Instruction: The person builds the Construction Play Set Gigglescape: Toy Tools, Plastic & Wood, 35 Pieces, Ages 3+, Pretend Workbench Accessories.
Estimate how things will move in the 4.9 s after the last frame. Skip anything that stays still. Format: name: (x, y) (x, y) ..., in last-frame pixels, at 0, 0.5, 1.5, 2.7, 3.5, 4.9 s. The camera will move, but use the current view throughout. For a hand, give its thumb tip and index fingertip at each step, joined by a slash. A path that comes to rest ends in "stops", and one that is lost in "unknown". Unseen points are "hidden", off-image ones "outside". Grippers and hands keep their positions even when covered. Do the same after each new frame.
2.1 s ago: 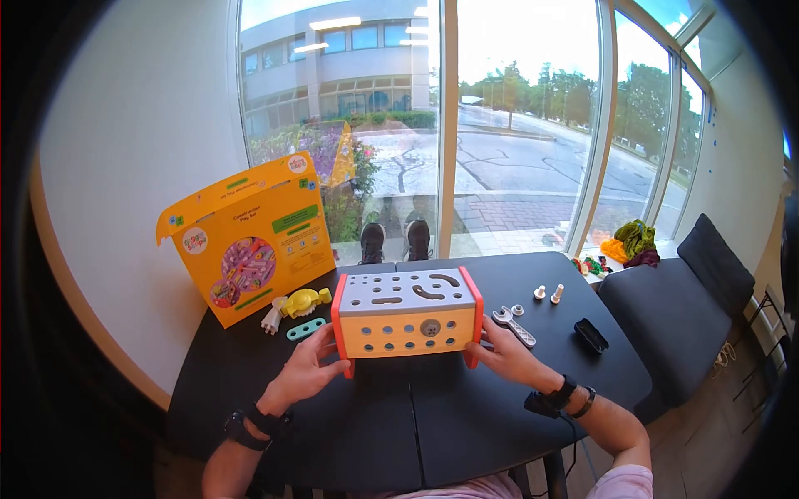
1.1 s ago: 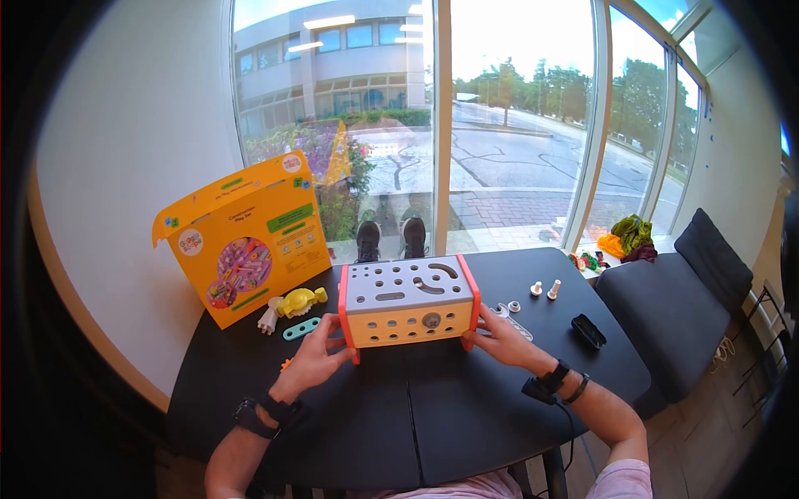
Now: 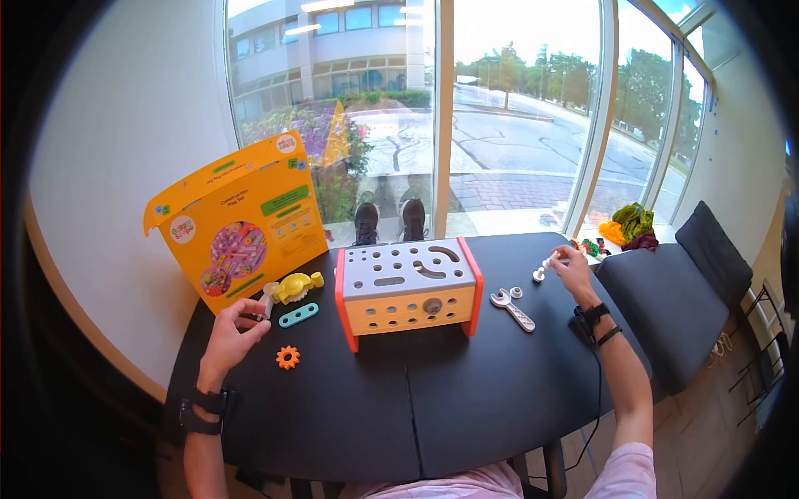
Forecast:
orange gear: (288, 357) (288, 356) (324, 340) (382, 312) (387, 311) (390, 312)
white toy bolt: (549, 261) (513, 273) (448, 330) (390, 326) (389, 323) (393, 320)
left hand: (268, 327)/(263, 310) (288, 360)/(278, 340) (315, 341)/(314, 329) (381, 318)/(380, 307) (370, 291)/(374, 273) (355, 291)/(363, 269)
right hand: (553, 260)/(551, 256) (511, 284)/(511, 266) (464, 344)/(447, 322) (392, 333)/(399, 323) (389, 327)/(392, 282) (476, 295)/(479, 273)

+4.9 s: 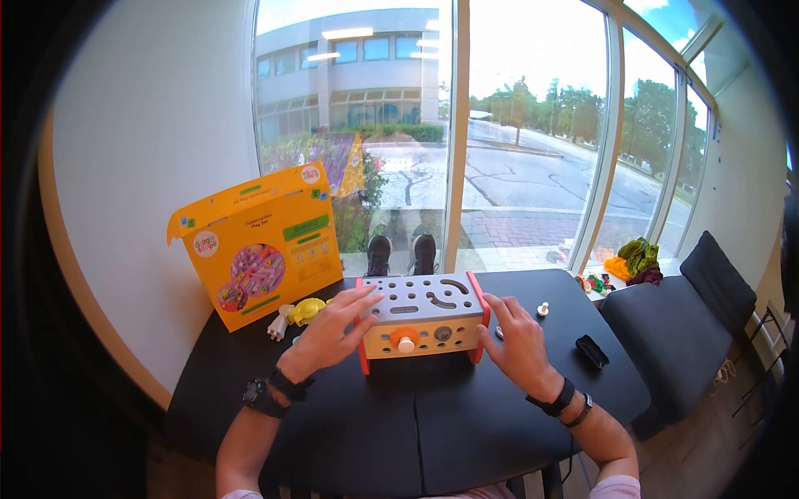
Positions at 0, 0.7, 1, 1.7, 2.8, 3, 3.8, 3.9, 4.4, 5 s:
toy workbench with red ends: (422, 316) (416, 321) (413, 321) stops
orange gear: (403, 337) (426, 342) (431, 339) (431, 338) (392, 340) stops
white toy bolt: (406, 344) (433, 346) (439, 340) (440, 341) (394, 347) stops
white toy bolt: (543, 309) (543, 309) (543, 309) (543, 309) hidden hidden (454, 296) stops
left hand: (372, 316)/(380, 297) (377, 356)/(383, 329) (386, 359)/(391, 336) (387, 359)/(391, 336) (354, 339)/(357, 314) stops
right hand: (483, 325)/(487, 304) (481, 296)/(473, 283) (471, 286)/(460, 273) (471, 287)/(460, 273) (540, 311)/(534, 306) (536, 309)/(532, 306) (454, 294)/(450, 284) (457, 296)/(448, 286) (459, 297)/(457, 289) (450, 311)/(470, 299)

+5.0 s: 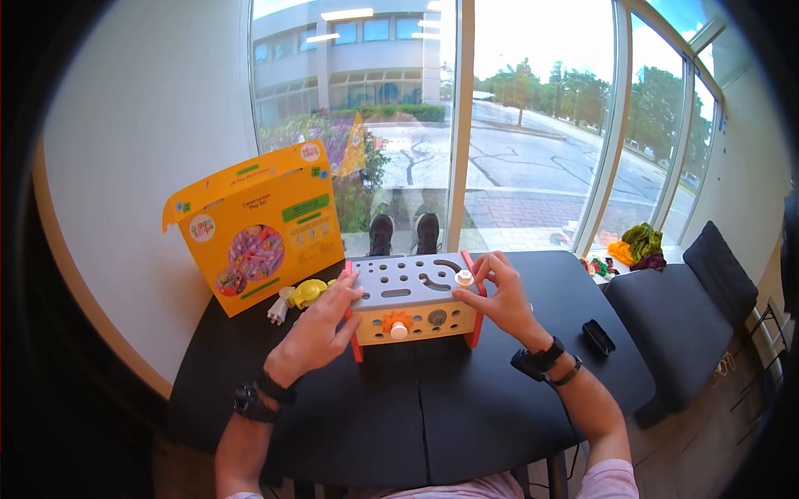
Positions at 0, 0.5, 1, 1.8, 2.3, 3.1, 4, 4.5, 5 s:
yellow toy circular saw: (307, 294) (307, 294) (307, 294) (307, 294) (307, 294) (309, 293) (306, 225) (357, 242) (356, 242)
right hand: (457, 293)/(477, 280) (462, 293)/(471, 272) (468, 282)/(464, 270) (458, 292)/(457, 272) (458, 292)/(457, 270) (461, 312)/(461, 267) stops

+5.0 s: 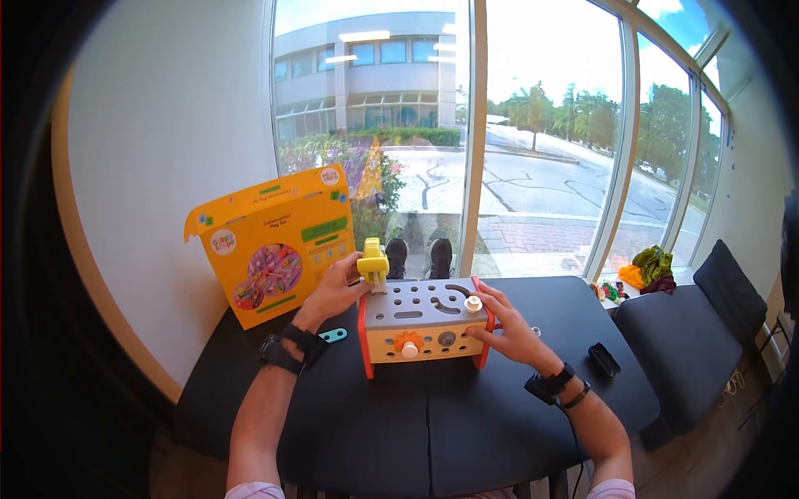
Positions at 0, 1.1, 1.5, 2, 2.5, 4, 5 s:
orange gear: (408, 342) (414, 346) (439, 342) (458, 333) (449, 329) (442, 332) (442, 332)
white toy bolt: (409, 351) (418, 353) (446, 346) (466, 333) (457, 330) (451, 333) (451, 333)
white toy bolt: (473, 303) (474, 300) (472, 285) (460, 269) hidden (454, 270) (454, 270)
yellow toy circular saw: (372, 264) (379, 274) (398, 281) (425, 287) (413, 282) (405, 283) (405, 283)
left hand: (374, 285)/(375, 263) (378, 303)/(376, 291) (396, 348)/(373, 315) (409, 353)/(370, 334) (395, 344)/(360, 329) (321, 358)/(312, 338) (311, 361)/(303, 347)
right hand: (470, 333)/(471, 293) (484, 329)/(478, 281) (490, 308)/(484, 279) (478, 287)/(468, 267) (473, 286)/(466, 265) (502, 308)/(497, 304) (488, 301)/(479, 267)

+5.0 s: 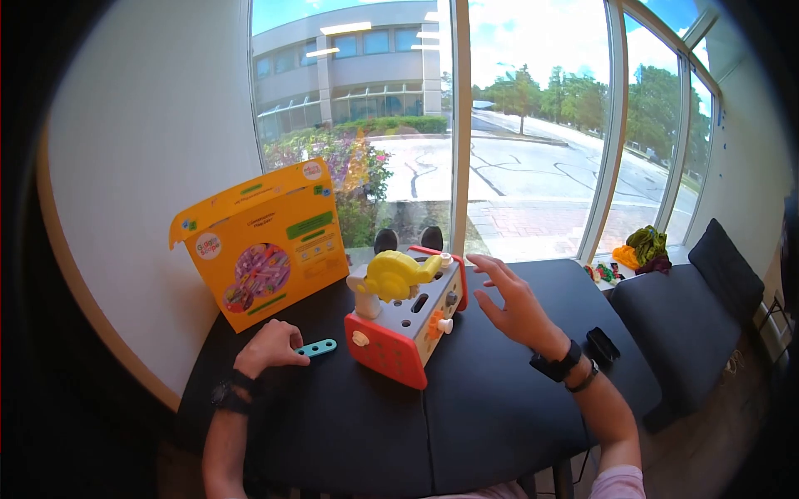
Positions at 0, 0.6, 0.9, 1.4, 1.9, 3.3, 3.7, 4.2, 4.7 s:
yellow toy circular saw: (393, 276) (396, 295) (396, 285) (393, 275) stops
teal three-hole strip: (316, 349) (317, 354) (341, 355) (385, 331) (401, 325) stops
gray toy wrench: (522, 332) (522, 332) (522, 332) (522, 332) (522, 332) (519, 330) (487, 355) (450, 340) (457, 335)
left hand: (305, 361)/(296, 347) (303, 368)/(299, 351) (324, 371)/(319, 352) (375, 350)/(366, 327) (392, 343)/(378, 322) (348, 358)/(329, 352) (352, 359)/(331, 355) (350, 359)/(331, 354) (344, 358)/(326, 354)
right hand: (482, 291)/(470, 256) (462, 333)/(441, 317) (463, 320)/(441, 284) (439, 332)/(429, 321) (432, 331)/(419, 316) (527, 334)/(514, 328) (500, 347)/(490, 340) (462, 338)/(462, 339) (506, 309)/(507, 304)

